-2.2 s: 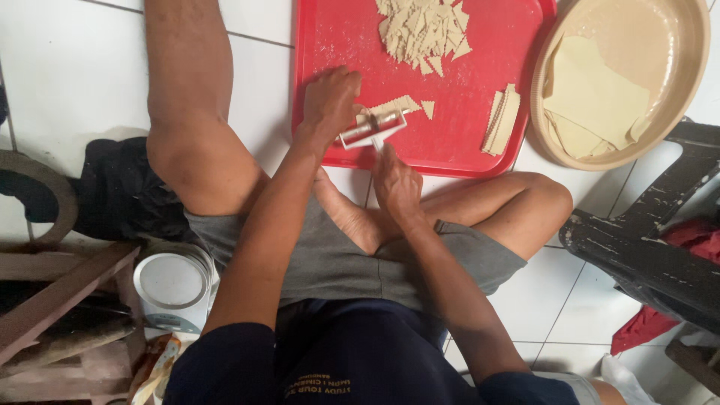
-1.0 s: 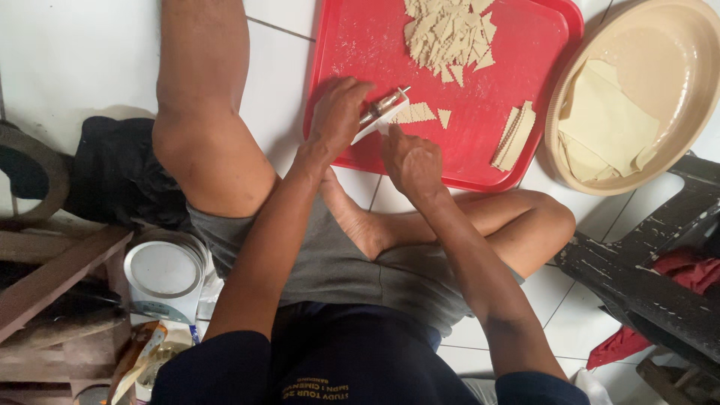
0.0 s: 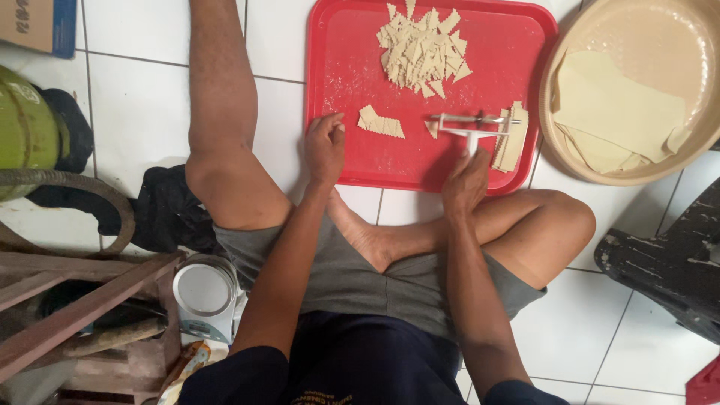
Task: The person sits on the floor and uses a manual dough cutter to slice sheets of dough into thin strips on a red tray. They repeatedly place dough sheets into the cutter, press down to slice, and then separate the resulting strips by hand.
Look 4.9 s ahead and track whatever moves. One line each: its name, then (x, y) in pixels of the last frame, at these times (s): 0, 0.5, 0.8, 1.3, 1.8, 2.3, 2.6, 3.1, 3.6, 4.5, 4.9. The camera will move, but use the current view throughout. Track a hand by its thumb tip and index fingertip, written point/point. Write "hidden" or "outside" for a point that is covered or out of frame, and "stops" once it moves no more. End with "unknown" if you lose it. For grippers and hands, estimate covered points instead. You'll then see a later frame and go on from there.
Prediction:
white-handled rolling dough cutter: (474, 129) (488, 123) stops
crinkle-edged dough strip: (380, 124) (380, 124) (380, 124) (373, 121) (385, 126) (391, 134) (392, 135) (386, 130) (376, 132) (392, 131) (388, 118)
left hand: (341, 128)/(345, 113) (346, 136)/(350, 123) (346, 136)/(350, 123) (369, 126)/(358, 109) (386, 130)/(384, 107) (377, 131)/(379, 111) (395, 135)/(395, 128) (375, 92)/(384, 64) (362, 140)/(361, 126) (395, 133)/(396, 130) (388, 120)/(398, 115)
right hand: (468, 154)/(472, 149) (432, 129)/(436, 118) (424, 133)/(431, 132) (391, 125)/(392, 113) (392, 130)/(397, 113) (401, 138)/(403, 138) (397, 145)/(400, 141) (449, 95)/(444, 94) (392, 139)/(398, 133) (401, 130)/(402, 128) (440, 84)/(439, 77)

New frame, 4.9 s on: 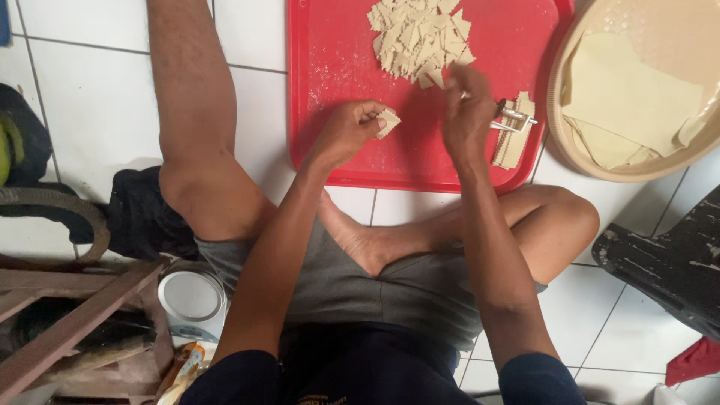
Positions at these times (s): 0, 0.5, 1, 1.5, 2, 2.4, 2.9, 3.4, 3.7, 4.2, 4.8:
crinkle-edged dough strip: (386, 121) (393, 137) (398, 134) (397, 136) (407, 139) (395, 144) (399, 142) (393, 143) (400, 142) (420, 125) hidden
small triangular dough piece: hidden hidden hidden hidden hidden hidden hidden (444, 94) (494, 60) stops
left hand: (386, 121)/(396, 115) (391, 134)/(401, 114) (397, 130)/(404, 110) (394, 139)/(401, 97) (401, 149)/(400, 138) (402, 146)/(398, 138) (392, 142)/(397, 136) (386, 143)/(389, 129) (397, 140)/(395, 132) (411, 119)/(413, 110) (400, 107)/(402, 84)
right hand: (445, 85)/(443, 74) (428, 104)/(429, 106) (406, 126)/(405, 120) (421, 109)/(419, 98) (409, 142)/(412, 136) (400, 143)/(401, 140) (467, 104)/(468, 81) (460, 106)/(456, 95) (403, 141)/(405, 133) (489, 103)/(486, 77) (374, 179)/(382, 160)

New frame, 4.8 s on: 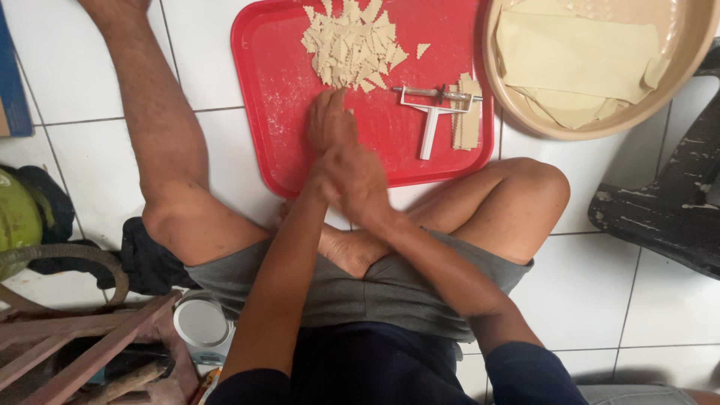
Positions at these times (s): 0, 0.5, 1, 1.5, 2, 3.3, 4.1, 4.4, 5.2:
white-handled rolling dough cutter: (434, 107) (435, 106) (362, 149) (355, 151) stops
crinkle-edged dough strip: hidden hidden hidden hidden hidden hidden hidden (467, 108) (462, 171)
left hand: (350, 113)/(346, 91) (341, 157)/(338, 132) (342, 159)/(322, 130) (346, 158)/(336, 137) (346, 158)/(337, 136) (345, 159)/(336, 137) (393, 154)/(390, 130) (441, 126)/(457, 98) (450, 156)/(477, 146)
right hand: (321, 180)/(324, 161) (419, 127)/(436, 138) (361, 175)/(376, 180) (477, 101)/(471, 85) (472, 101)/(465, 76) (479, 98)/(475, 87) (482, 109)/(480, 110) (487, 102)/(482, 107) (491, 170)/(499, 159)

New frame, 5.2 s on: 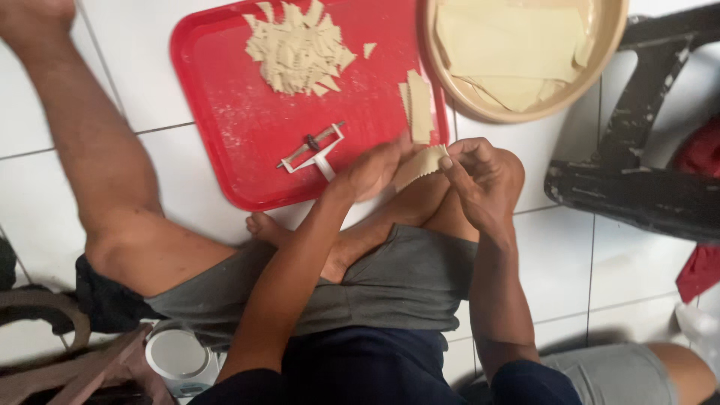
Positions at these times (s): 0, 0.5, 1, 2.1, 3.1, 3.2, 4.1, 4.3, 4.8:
white-handled rolling dough cutter: (316, 154) (311, 156) (361, 153) (323, 120) (357, 161) (356, 156) (339, 141) (343, 168) (316, 127)
crinkle-edged dough strip: (421, 164) (309, 123) (331, 116) (307, 123) (331, 114) (323, 118) (324, 120) (326, 119) (306, 125)
left hand: (409, 152)/(433, 140) (297, 129)/(298, 118) (332, 129)/(323, 104) (299, 134)/(302, 123) (335, 127)/(327, 105) (317, 130)/(305, 106) (311, 142)/(321, 127) (308, 141)/(312, 120) (289, 142)/(294, 128)
right hand: (448, 161)/(454, 150) (316, 175)/(333, 160) (370, 170)/(378, 166) (338, 137)/(346, 136) (366, 182)/(376, 171) (365, 177)/(376, 166) (349, 163)/(355, 150) (363, 190)/(360, 169) (333, 146)/(342, 143)

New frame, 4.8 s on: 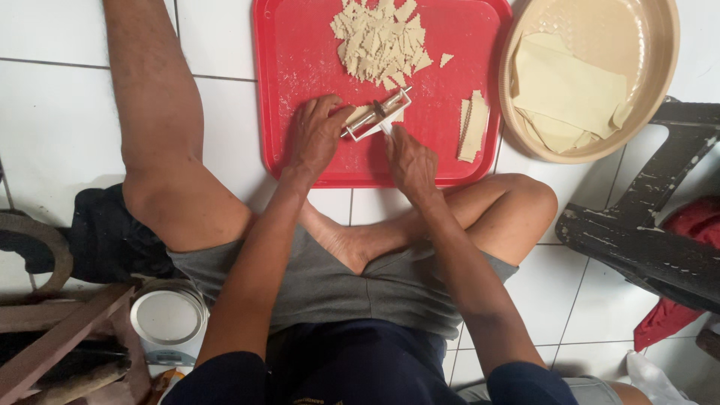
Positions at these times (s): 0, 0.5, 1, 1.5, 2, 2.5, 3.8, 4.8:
white-handled rolling dough cutter: (380, 118) (388, 130) (392, 142) (374, 117) (381, 163) (378, 142) (358, 109) (357, 119)
left hand: (342, 125)/(352, 114) (345, 122)/(362, 115) (337, 125)/(348, 108) (330, 112)/(345, 102) (348, 137)/(354, 119) (342, 127)/(346, 110) (331, 110)/(343, 102) (322, 102)/(322, 87)
right hand: (386, 140)/(392, 139) (396, 152)/(403, 157) (396, 165)/(401, 162) (377, 138)/(380, 143) (385, 184)/(389, 187) (385, 164)/(390, 163) (369, 128)/(375, 128) (361, 140)/(366, 141)

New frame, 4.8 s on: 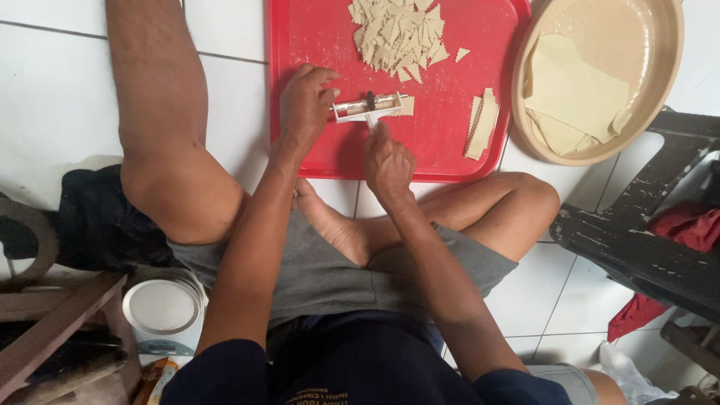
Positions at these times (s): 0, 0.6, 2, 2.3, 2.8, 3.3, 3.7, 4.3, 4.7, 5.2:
white-handled rolling dough cutter: (370, 111) (373, 133) (369, 116) (363, 104) (375, 108) (364, 116) (359, 114) (373, 156) (360, 128) (357, 117)
left hand: (336, 91)/(338, 76) (359, 107)/(351, 92) (339, 105)/(353, 91) (335, 104)/(354, 96) (341, 103)/(349, 88) (312, 100)/(327, 83) (331, 99)/(332, 90) (349, 118)/(356, 102) (325, 107)/(339, 91) (336, 112)/(344, 101)
right hand: (373, 133)/(378, 135) (373, 156)/(380, 157) (375, 133)/(386, 137) (371, 123)/(382, 129) (384, 138)/(391, 121) (373, 142)/(379, 127) (365, 137)/(374, 142) (384, 177)/(390, 179) (373, 148)/(379, 150) (365, 138)/(374, 140)

